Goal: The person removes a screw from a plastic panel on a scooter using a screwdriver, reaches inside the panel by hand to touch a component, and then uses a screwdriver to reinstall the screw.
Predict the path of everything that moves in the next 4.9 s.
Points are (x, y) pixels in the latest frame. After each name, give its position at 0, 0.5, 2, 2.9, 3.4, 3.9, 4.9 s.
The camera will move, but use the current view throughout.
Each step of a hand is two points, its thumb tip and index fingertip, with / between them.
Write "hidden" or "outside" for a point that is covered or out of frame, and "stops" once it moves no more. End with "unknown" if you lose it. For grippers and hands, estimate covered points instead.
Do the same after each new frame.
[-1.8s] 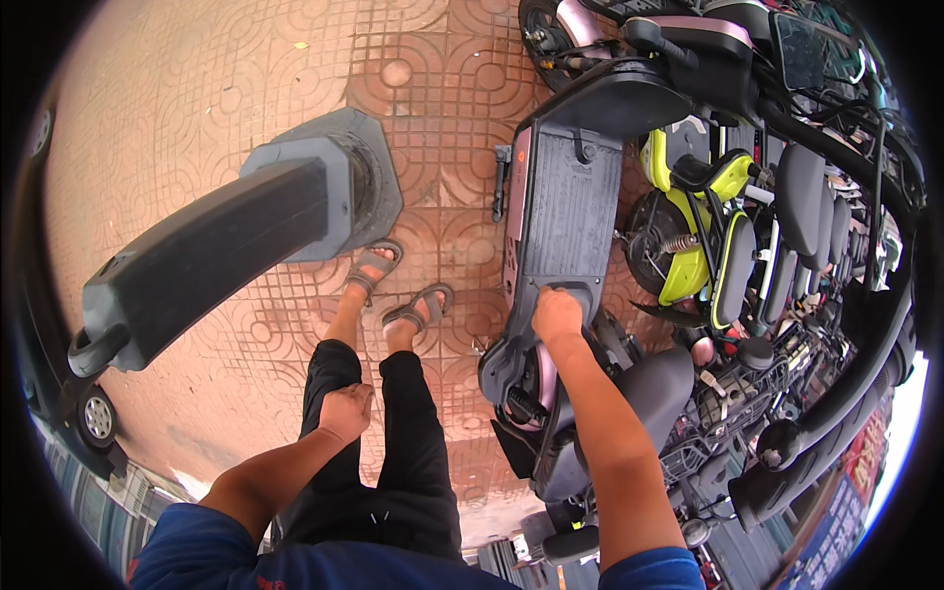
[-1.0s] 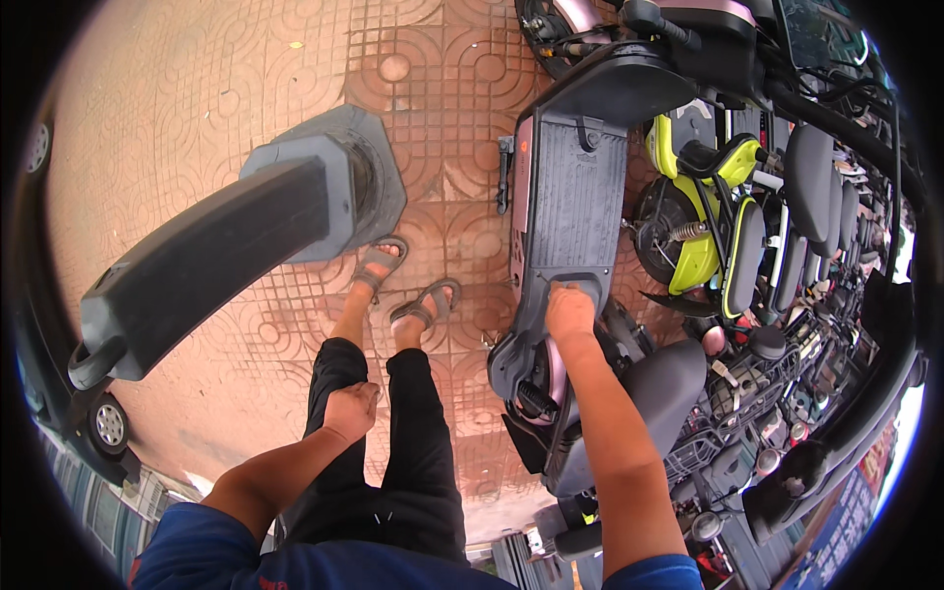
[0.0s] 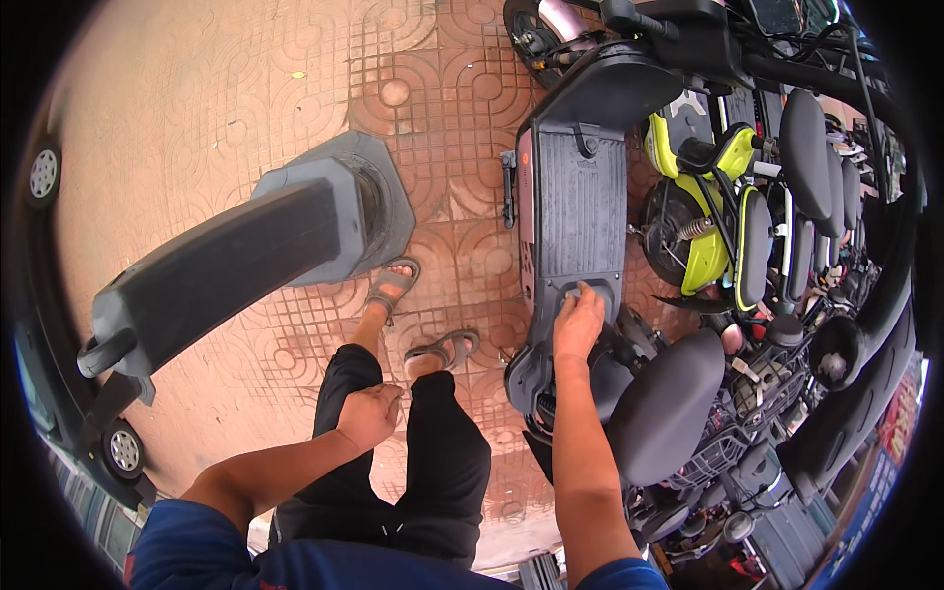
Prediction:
left hand: (398, 400)/(401, 394) (531, 288)/(541, 278) (546, 270)/(552, 270) (550, 266)/(556, 265) stops

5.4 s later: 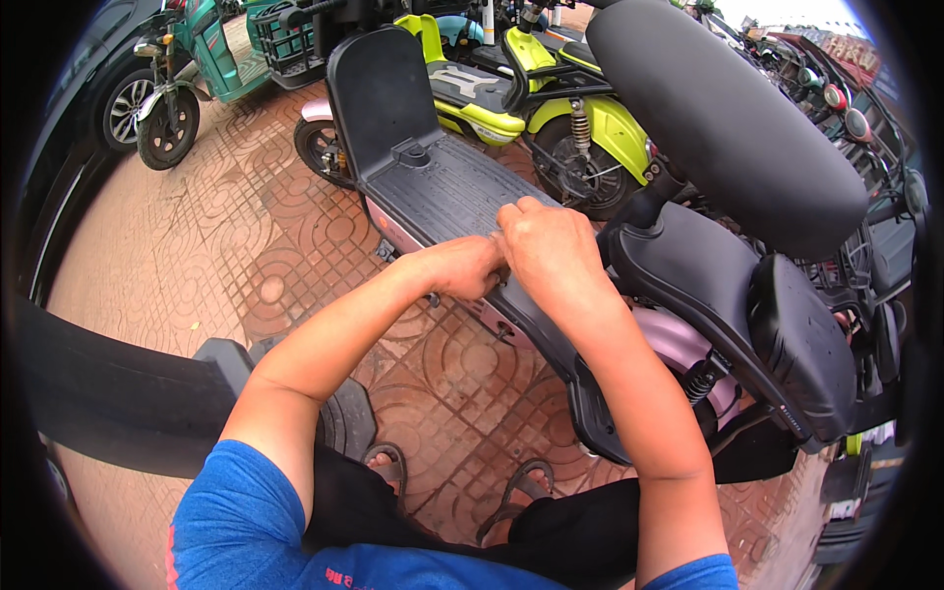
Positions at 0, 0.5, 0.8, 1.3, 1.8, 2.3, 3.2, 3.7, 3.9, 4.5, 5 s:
left hand: (491, 279)/(503, 275) (490, 282)/(505, 274) (492, 283)/(501, 274) (497, 283)/(502, 273) (494, 282)/(503, 274) (490, 281)/(502, 272) (504, 289)/(504, 285) (513, 287)/(514, 273) stops
right hand: (521, 244)/(510, 228) (514, 242)/(511, 222) (508, 241)/(498, 222) (506, 235)/(499, 214) (503, 248)/(502, 235) (508, 265)/(504, 247) (506, 267)/(503, 254) (518, 257)/(515, 243) (517, 252)/(513, 240) (502, 262)/(503, 248) (519, 249)/(520, 237)

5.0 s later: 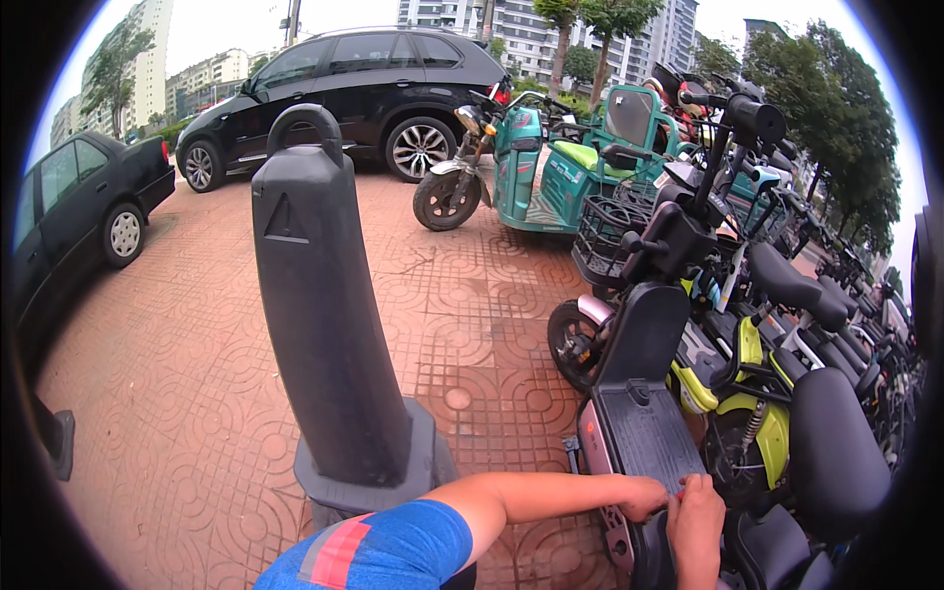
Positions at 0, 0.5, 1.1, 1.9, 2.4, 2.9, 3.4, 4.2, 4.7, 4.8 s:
red-handled screwdriver: (679, 493) hidden hidden (677, 497) (709, 478) (716, 481) (718, 484) (712, 487) (693, 501) (690, 500)
small metal screw: hidden hidden hidden (644, 513) (659, 483) (658, 476) (667, 476) (665, 485) (646, 508) (647, 508)
left hand: (644, 523)/(652, 513) (638, 511)/(646, 512) (641, 508)/(648, 508) (647, 505)/(653, 496) (661, 483)/(672, 476) (668, 470)/(665, 473) (666, 483)/(671, 476) (662, 490)/(673, 482) (640, 516)/(651, 512) (640, 516)/(651, 513)
right hand: (682, 498)/(687, 491) (678, 494)/(678, 486) (675, 505)/(679, 495) (689, 498)/(692, 488) (720, 483)/(724, 474) (721, 484)/(728, 477) (719, 488)/(727, 483) (715, 491)/(723, 480) (695, 503)/(698, 493) (692, 502)/(695, 494)

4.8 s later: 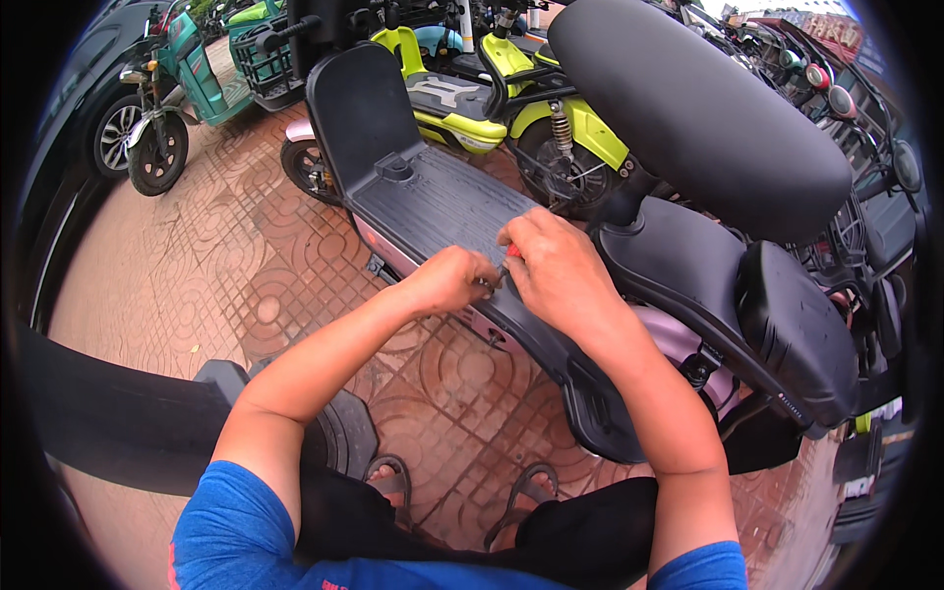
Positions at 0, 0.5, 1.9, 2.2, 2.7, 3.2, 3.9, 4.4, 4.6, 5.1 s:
red-handled screwdriver: (512, 254) (515, 250) (500, 253) (497, 252) (498, 244) (510, 237) (500, 240) stops
left hand: (484, 297)/(495, 286) (482, 292)/(491, 284) (485, 290)/(489, 287) (483, 290)/(492, 284) (501, 289)/(506, 287) (499, 288)/(503, 286) (497, 285)/(503, 277) (499, 281)/(503, 276) stops
right hand: (517, 255)/(512, 243) (519, 255)/(516, 240) (505, 255)/(500, 241) (502, 254)/(499, 244) (492, 251)/(500, 233) (504, 243)/(504, 210) (492, 249)/(495, 206) (484, 246)/(488, 204) (492, 239)/(496, 199) (492, 244)/(495, 203)

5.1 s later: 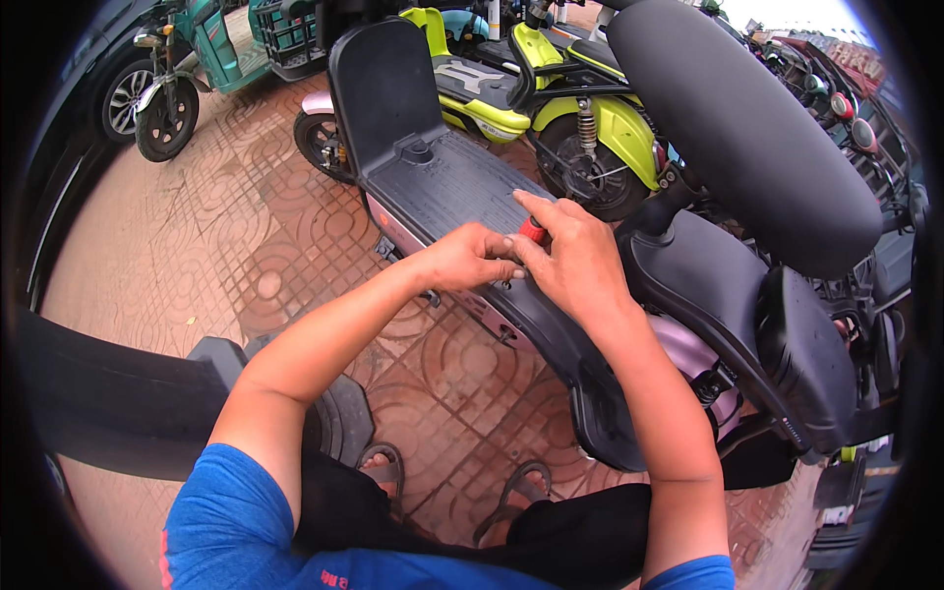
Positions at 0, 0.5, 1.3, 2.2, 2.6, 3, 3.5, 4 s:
right hand: (518, 238)/(525, 196) (514, 230)/(522, 190) (516, 233)/(546, 226) (530, 238)/(550, 226) (525, 244)/(538, 226) (526, 244)/(541, 235) (548, 266)/(557, 243) (531, 248)/(550, 244)

